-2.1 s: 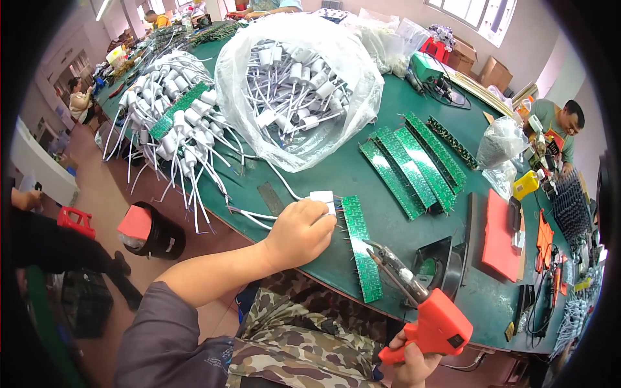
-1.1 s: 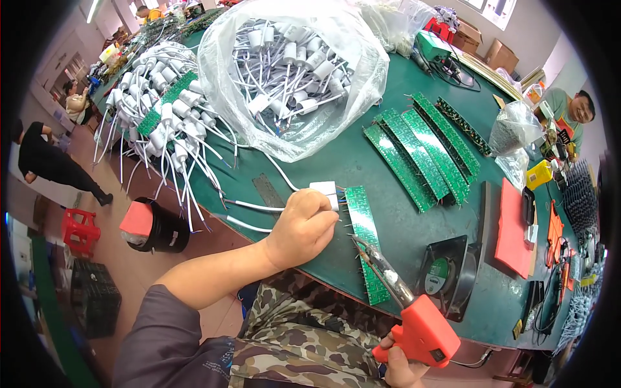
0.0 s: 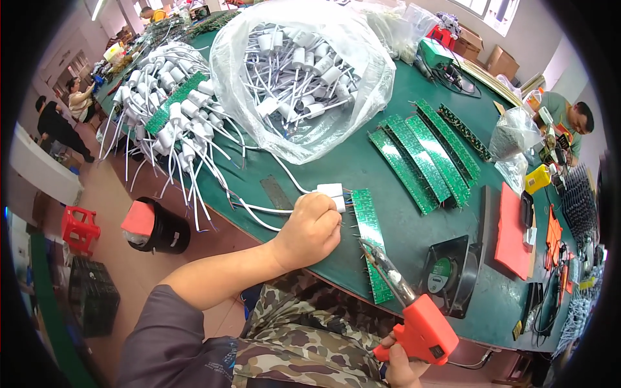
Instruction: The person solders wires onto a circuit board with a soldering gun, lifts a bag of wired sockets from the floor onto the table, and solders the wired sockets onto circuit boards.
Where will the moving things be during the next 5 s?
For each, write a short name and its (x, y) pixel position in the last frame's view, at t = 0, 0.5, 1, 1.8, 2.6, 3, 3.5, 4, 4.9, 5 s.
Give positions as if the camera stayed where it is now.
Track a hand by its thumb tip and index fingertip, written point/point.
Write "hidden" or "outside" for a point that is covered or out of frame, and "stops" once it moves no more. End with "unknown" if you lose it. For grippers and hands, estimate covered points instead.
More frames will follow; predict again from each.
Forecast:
red soldering gun: (420, 323) (419, 324) (416, 326) (419, 330) (418, 338) (421, 342) (423, 342) (417, 334) (419, 320) (419, 320)
white wired socket: (330, 190) (330, 190) (337, 192) (331, 195) (376, 186) (379, 176) (346, 188) stops
white wired socket: (337, 204) (337, 204) (336, 207) (335, 212) (355, 185) (360, 183) (343, 193) (323, 203) (330, 196) (330, 196)
left hand: (333, 226)/(335, 223) (329, 225)/(332, 219) (340, 215)/(338, 211) (304, 225)/(304, 220) (358, 172)/(362, 173) (360, 171)/(361, 169) (355, 199)/(353, 193) (322, 231)/(320, 224) (337, 228)/(339, 220) (336, 230)/(339, 221)
right hand: (381, 346)/(390, 327) (382, 348)/(392, 328) (376, 347)/(386, 328) (381, 353)/(392, 334) (375, 359)/(386, 338) (383, 361)/(394, 341) (379, 360)/(388, 344) (375, 355)/(386, 335) (378, 343)/(386, 324) (378, 343)/(386, 325)

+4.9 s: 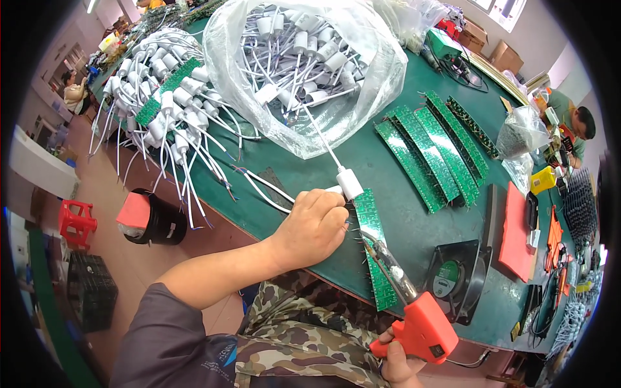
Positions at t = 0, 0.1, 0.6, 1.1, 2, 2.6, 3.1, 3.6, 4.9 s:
red soldering gun: (421, 321) (421, 321) (418, 322) (415, 324) (411, 304) (405, 294) (403, 292) (404, 292) (411, 303)
right hand: (379, 343)/(388, 324) (380, 344)/(388, 325) (379, 344)/(389, 326) (377, 343)/(386, 325) (372, 330)/(387, 303) (377, 324)/(391, 301) (378, 320)/(389, 301) (380, 319)/(388, 303) (384, 330)/(397, 306)

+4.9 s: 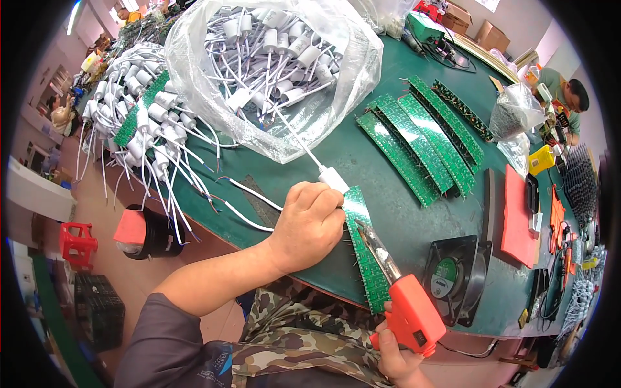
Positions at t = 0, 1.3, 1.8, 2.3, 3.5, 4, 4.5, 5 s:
red soldering gun: (409, 304) (407, 306) (401, 297) (399, 294) (406, 298) (416, 304) (420, 308) (424, 312)
left hand: (334, 224)/(338, 218) (334, 224)/(336, 219) (338, 224)/(338, 219) (338, 222)/(339, 218) (338, 223)/(340, 218) (340, 223)/(340, 217) (341, 170)/(336, 166) (336, 82)/(340, 72)
right hand: (383, 333)/(396, 307) (383, 334)/(395, 307) (381, 322)/(389, 303) (376, 322)/(385, 304) (382, 326)/(391, 307) (386, 333)/(399, 307) (384, 333)/(397, 308) (388, 336)/(401, 311)

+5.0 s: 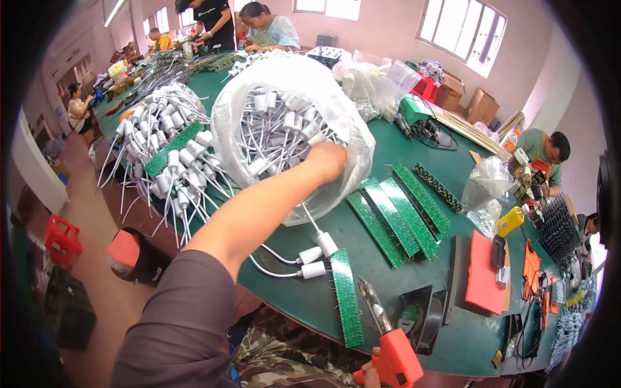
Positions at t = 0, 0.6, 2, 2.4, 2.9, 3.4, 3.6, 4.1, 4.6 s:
red soldering gun: (394, 351) (382, 355) (383, 359) (384, 360) (386, 360) (405, 373) (421, 385) (399, 377) (386, 364)
white wired socket: hidden (306, 215) hidden hidden (320, 296) (345, 269) (397, 250) (365, 250) (365, 250)
left hand: (334, 162)/(339, 153) (323, 220)/(337, 195) (307, 285)/(313, 265) (311, 285)/(316, 269) (318, 308)/(324, 286) (335, 282)/(352, 259) (379, 254)/(398, 245) (319, 284)/(330, 265) (323, 277)/(326, 272)
right hand: (362, 371)/(374, 350) (354, 376)/(364, 356) (352, 378)/(361, 354) (351, 379)/(360, 357) (352, 380)/(361, 357) outside/(368, 366) outside/(395, 372) outside/(370, 370) (350, 381)/(356, 359)

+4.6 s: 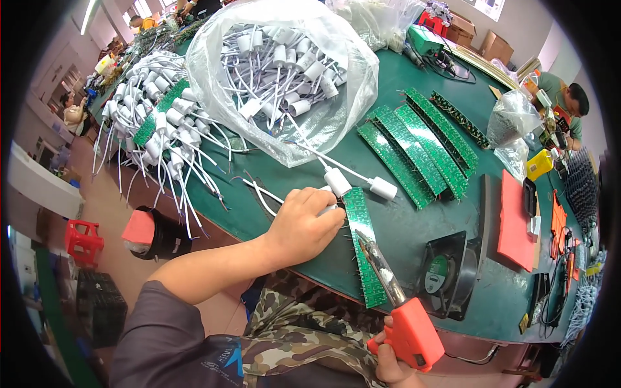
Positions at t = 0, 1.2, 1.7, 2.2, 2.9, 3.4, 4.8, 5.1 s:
red soldering gun: (410, 325) (400, 289) (397, 286) (395, 286) (404, 293) (406, 299) (405, 313) (408, 322)
white wired socket: (328, 210) hidden hidden hidden hidden hidden (336, 203) (336, 199)
left hand: (336, 224)/(339, 218) (342, 219)/(339, 215) (342, 220)/(339, 215) (344, 219)/(342, 215) (341, 218)/(339, 214) (339, 218)/(339, 214) (317, 195)/(333, 189) (309, 180)/(323, 168)
right hand: (371, 345)/(379, 318) (379, 316)/(389, 297) (377, 315)/(385, 298) (375, 313)/(385, 296) (378, 321)/(391, 298) (379, 325)/(391, 301) (382, 335)/(396, 314) (386, 341)/(389, 327)

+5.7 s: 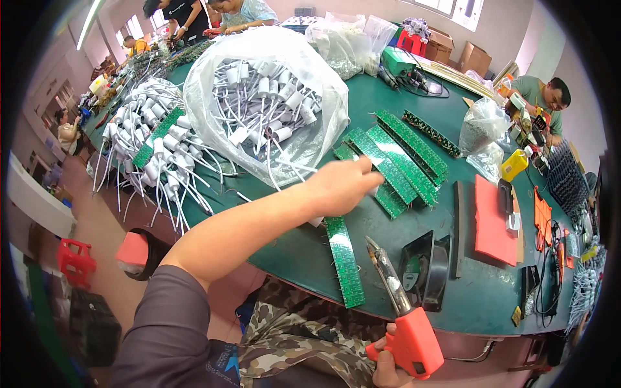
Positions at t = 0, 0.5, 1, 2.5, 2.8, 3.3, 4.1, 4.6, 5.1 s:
red soldering gun: (412, 334) (403, 332) (400, 327) (388, 311) (389, 313) (388, 314) (385, 312) (384, 312) (383, 306)
white wired socket: (372, 187) (301, 238) (310, 229) hidden hidden hidden hidden hidden hidden
left hand: (359, 196)/(372, 184) (306, 250)/(315, 245) (316, 241)/(320, 235) (319, 239)/(324, 234) stops
right hand: (372, 351)/(377, 328) (355, 349)/(363, 338) (366, 346)/(363, 332) (364, 335)/(372, 317) (365, 338)/(373, 315) (365, 337)/(372, 313) (363, 337)/(368, 316) (363, 335)/(370, 312) (365, 329)/(372, 307)

